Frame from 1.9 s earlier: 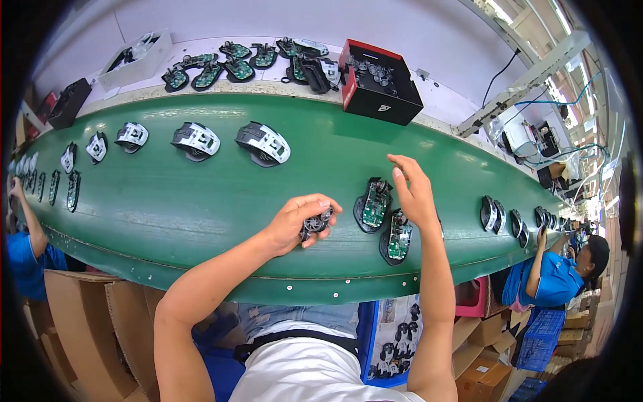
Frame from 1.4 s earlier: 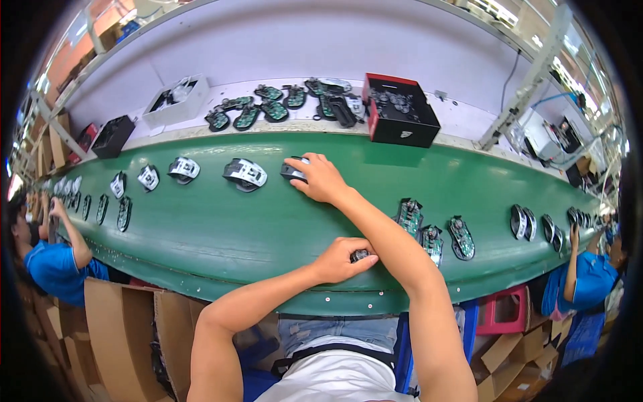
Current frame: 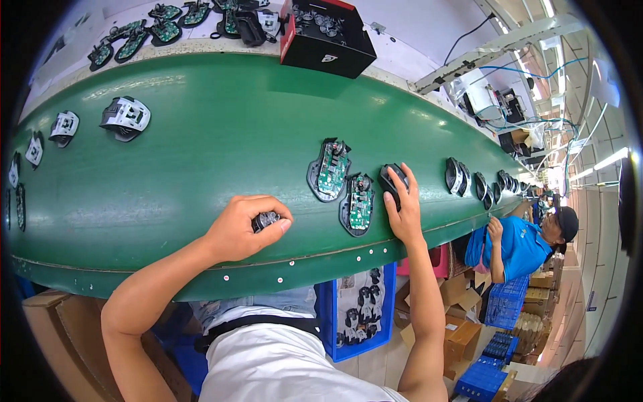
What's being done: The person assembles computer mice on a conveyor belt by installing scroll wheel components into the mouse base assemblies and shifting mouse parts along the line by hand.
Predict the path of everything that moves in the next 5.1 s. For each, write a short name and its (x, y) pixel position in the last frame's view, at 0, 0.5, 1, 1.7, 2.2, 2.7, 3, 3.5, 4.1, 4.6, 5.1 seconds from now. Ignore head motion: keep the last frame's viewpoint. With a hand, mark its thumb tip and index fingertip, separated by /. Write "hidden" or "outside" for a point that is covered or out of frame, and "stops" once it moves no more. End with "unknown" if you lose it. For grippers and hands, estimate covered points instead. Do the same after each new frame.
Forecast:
handful of scroll wheels: (264, 221) (260, 221) (255, 218) (252, 225) (249, 223) (254, 221) (257, 244) (264, 251) (263, 234) (261, 239) (258, 239)
black and silver mouse top shell: (393, 181) (392, 186) (393, 184) (393, 184) (393, 183) (393, 181) (409, 186) stops
black and silver mouse top shell: (126, 118) (126, 118) (126, 118) (126, 118) (126, 118) (126, 118) (126, 118) (173, 132) (378, 194) stops
left hand: (286, 227)/(285, 222) (280, 227)/(280, 223) (277, 227)/(277, 223) (271, 231)/(274, 226) (270, 229)/(270, 225) (272, 228)/(272, 223) (272, 254)/(272, 242) (278, 259)/(276, 247) (281, 242)/(279, 235) (277, 246)/(277, 241) (276, 246)/(276, 242)
right hand: (389, 193)/(392, 169) (405, 175)/(398, 158) (404, 165)/(400, 150) (388, 186)/(389, 168) unknown

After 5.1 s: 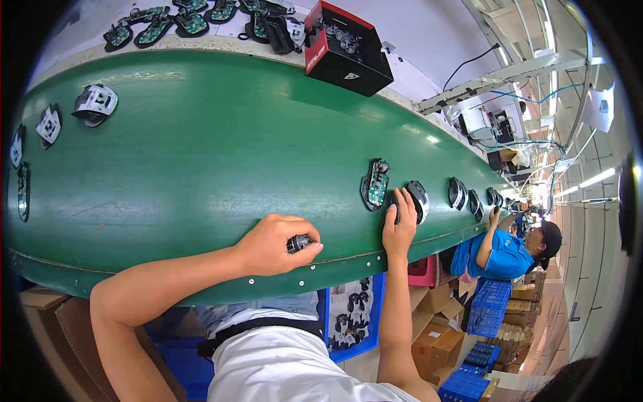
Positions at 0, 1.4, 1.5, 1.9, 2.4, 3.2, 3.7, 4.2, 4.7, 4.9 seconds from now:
handful of scroll wheels: (298, 242) (300, 224) (300, 223) (307, 232) (309, 238) (316, 243) (313, 243) (312, 242) (312, 241) (308, 234)
black and silver mouse top shell: (393, 207) (417, 211) stops
black and silver mouse top shell: (95, 104) (127, 104) (153, 90) (410, 182) (378, 181) (368, 183) (370, 184) stops
left hand: (317, 250)/(314, 245) (319, 233)/(320, 226) (318, 230)/(315, 229) (326, 241)/(322, 239) (329, 247)/(324, 244) (331, 252)/(328, 247) (330, 253)/(325, 248) (331, 251)/(325, 248) (331, 251)/(325, 248) (328, 242)/(322, 243)
right hand: (394, 207)/(398, 191) (123, 117)/(117, 98) (146, 97)/(138, 70) (412, 175)/(413, 163) (375, 184)/(387, 165) (364, 190)/(366, 168) (364, 190)/(366, 170) (366, 187)/(368, 171) stops

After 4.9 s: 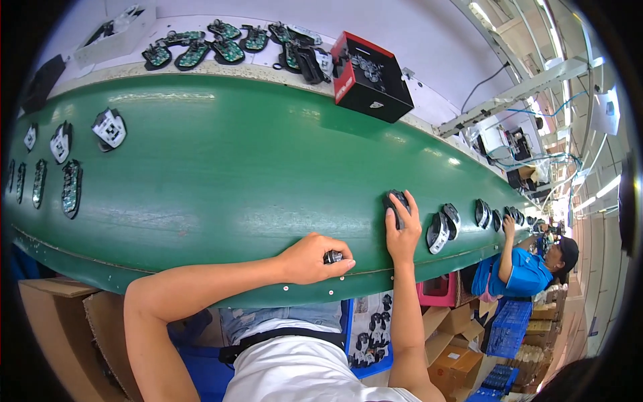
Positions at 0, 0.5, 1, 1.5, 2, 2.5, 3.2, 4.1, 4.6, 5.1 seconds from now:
handful of scroll wheels: (333, 257) (305, 189) (275, 209) (280, 195) (247, 194) (234, 193) (249, 196) (237, 189) (314, 181) (341, 165)
black and silver mouse top shell: (397, 209) (440, 225) stops
mouse base with green circuit board: (71, 188) (71, 188) (71, 188) (71, 188) (71, 188) (71, 188) (71, 188) (100, 196) (265, 253) (309, 258)
mouse base with green circuit board: (39, 184) (39, 184) (39, 184) (39, 184) (39, 184) (39, 184) (39, 184) (75, 176) (243, 213) (306, 230)
mouse base with green circuit board: (20, 182) (20, 182) (20, 182) (20, 182) (20, 182) (20, 182) (28, 182) (61, 197) (183, 217) (259, 234)
left hand: (351, 265)/(346, 266) (306, 156)/(321, 169) (285, 176)/(294, 201) (266, 194)/(261, 187) (146, 129)/(129, 105) (49, 180)/(34, 185) (42, 163)/(31, 172) (98, 165)/(68, 174) (252, 210)/(204, 183) (305, 149)/(292, 138)
right hand: (392, 211)/(394, 196) (307, 211)/(308, 179) (282, 219)/(285, 195) (288, 196)/(287, 184) (250, 243)/(244, 185) (227, 202)/(220, 184) (243, 203)/(235, 185) (232, 194)/(225, 177) (310, 189)/(309, 174) (328, 169)/(330, 151)

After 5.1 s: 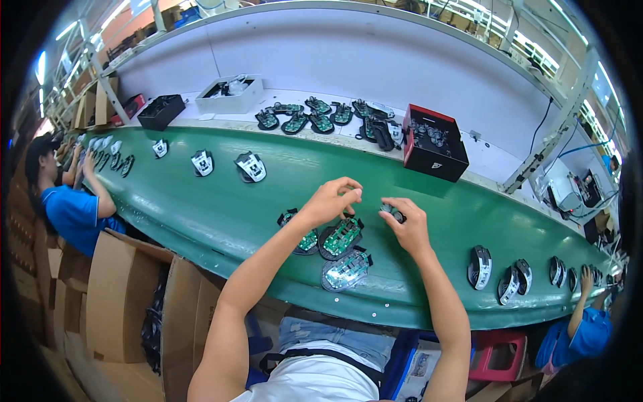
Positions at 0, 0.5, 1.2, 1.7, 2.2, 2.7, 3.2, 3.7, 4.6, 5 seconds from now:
handful of scroll wheels: (393, 212) (347, 210) (350, 219) (342, 217) (336, 222) (344, 244) (344, 248) (342, 249) (344, 250) (338, 237)
mouse base with green circuit board: (347, 269) (347, 269) (363, 265) (385, 252) stops
mouse base with green circuit board: (341, 237) (341, 237) (341, 237) (347, 240) (360, 254) stops
scroll wheel: hidden (388, 217) (388, 217) (388, 217) (397, 225) (405, 232) (421, 256) (420, 256) (415, 252) (415, 252)
scroll wheel: hidden hidden hidden hidden hidden hidden hidden hidden (358, 254) (392, 245)
left hand: (362, 196)/(357, 190) (332, 181)/(359, 194) (359, 218)/(360, 212) (345, 219)/(341, 217) (344, 227)/(352, 222) (350, 244)/(356, 237) (350, 248)/(356, 242) (351, 249)/(356, 241) (355, 250)/(369, 244) (348, 235)/(356, 238)
right hand: (382, 214)/(385, 200) (340, 218)/(339, 198) (380, 285)/(376, 271) (346, 267)/(349, 240) (391, 241)/(392, 224) (407, 243)/(409, 226) (423, 270)/(428, 248) (424, 266)/(428, 251) (358, 267)/(366, 248) (390, 258)/(395, 237)

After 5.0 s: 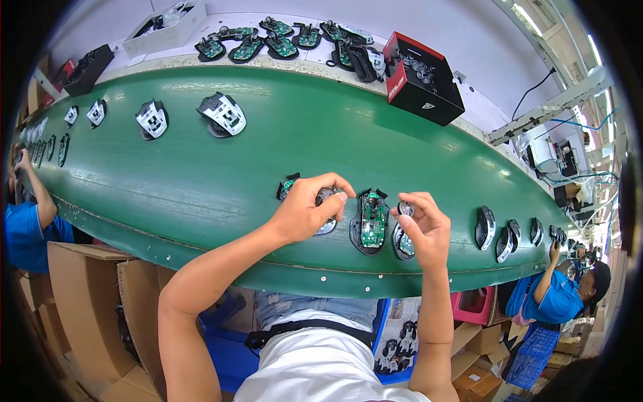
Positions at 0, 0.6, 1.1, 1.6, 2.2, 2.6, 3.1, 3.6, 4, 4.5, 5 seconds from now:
handful of scroll wheels: (328, 197) (326, 198) (320, 197) (323, 213) (290, 182) (271, 156) (269, 155) (267, 157) (272, 152) (261, 145) (229, 135)
mouse base with green circuit board: (304, 202) (304, 202) (304, 202) (304, 202) (304, 202) (304, 202) (304, 202) (297, 205) (303, 215) (319, 213) (319, 213)
scroll wheel: (405, 209) (378, 200) (390, 202) stops
scroll wheel: hidden hidden hidden hidden (343, 206) (304, 190) (302, 187) (301, 186) (323, 191) stops
left hand: (343, 195)/(350, 196) (343, 198)/(347, 199) (337, 195)/(352, 187) (336, 220)/(354, 173) (298, 150)/(321, 157) (270, 123)/(289, 130) (269, 124)/(285, 132) (267, 125)/(283, 133) (277, 128)/(287, 137) (264, 126)/(275, 134) (189, 107)/(192, 112)
right hand: (394, 220)/(400, 195) (378, 209)/(382, 189) (407, 181)/(403, 162) (336, 227)/(335, 198) (343, 218)/(346, 192) (314, 198)/(306, 179) (321, 198)/(304, 180) (318, 193)/(296, 173) (331, 203)/(322, 173) (320, 175)/(310, 151) (221, 130)/(216, 110)

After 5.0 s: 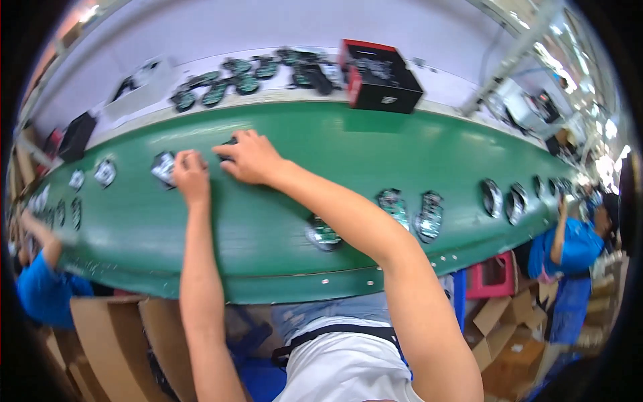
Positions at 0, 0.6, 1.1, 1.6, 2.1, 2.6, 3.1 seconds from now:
handful of scroll wheels: (235, 169) (206, 165) (209, 162) (209, 163) (209, 167) (212, 171) (211, 172)
black and silver mouse top shell: (233, 152) (432, 213) (428, 218) (426, 215) (428, 217) (433, 214) (437, 210)
left hand: (191, 151)/(195, 155) (205, 150)/(210, 158) (210, 148)/(216, 157) (211, 147)/(217, 155) (213, 153)/(219, 162) (218, 158)/(220, 167) (218, 161)/(220, 168)
right hand: (226, 166)/(217, 149) (433, 205)/(440, 187) (428, 221)/(428, 200) (424, 214)/(420, 198) (426, 221)/(423, 200) unknown

